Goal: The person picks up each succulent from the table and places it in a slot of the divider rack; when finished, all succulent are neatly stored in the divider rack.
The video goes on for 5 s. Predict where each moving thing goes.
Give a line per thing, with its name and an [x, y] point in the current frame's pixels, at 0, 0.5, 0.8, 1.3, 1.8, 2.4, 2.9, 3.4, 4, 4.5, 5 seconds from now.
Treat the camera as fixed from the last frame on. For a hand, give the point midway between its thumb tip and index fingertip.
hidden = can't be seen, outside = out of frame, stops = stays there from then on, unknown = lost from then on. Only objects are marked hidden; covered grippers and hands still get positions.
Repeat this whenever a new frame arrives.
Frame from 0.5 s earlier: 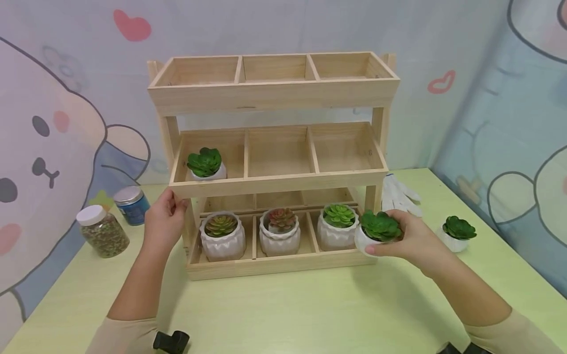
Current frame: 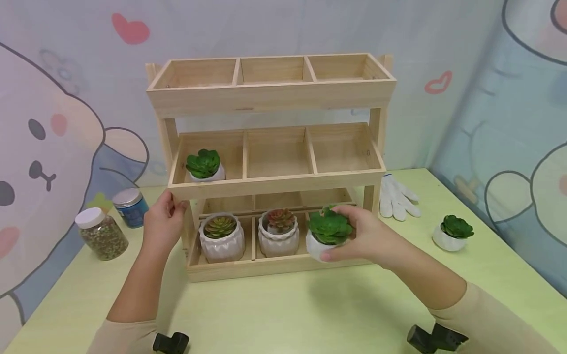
green succulent in small white pot: [328, 234] [294, 195] [275, 163] [274, 152] [270, 157] [273, 161] stops
right hand: [319, 233] [286, 197] [270, 167] [269, 152] [267, 158] [269, 159] [286, 157] [343, 179] [421, 193] [443, 205] [439, 225]

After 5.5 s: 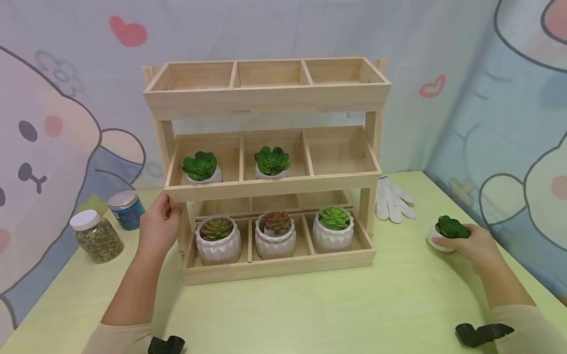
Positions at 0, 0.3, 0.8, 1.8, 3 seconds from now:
dark green succulent in small white pot: [448, 233] [438, 219] [396, 210] [345, 151] [338, 157]
right hand: [431, 230] [420, 218] [386, 213] [337, 155] [330, 159]

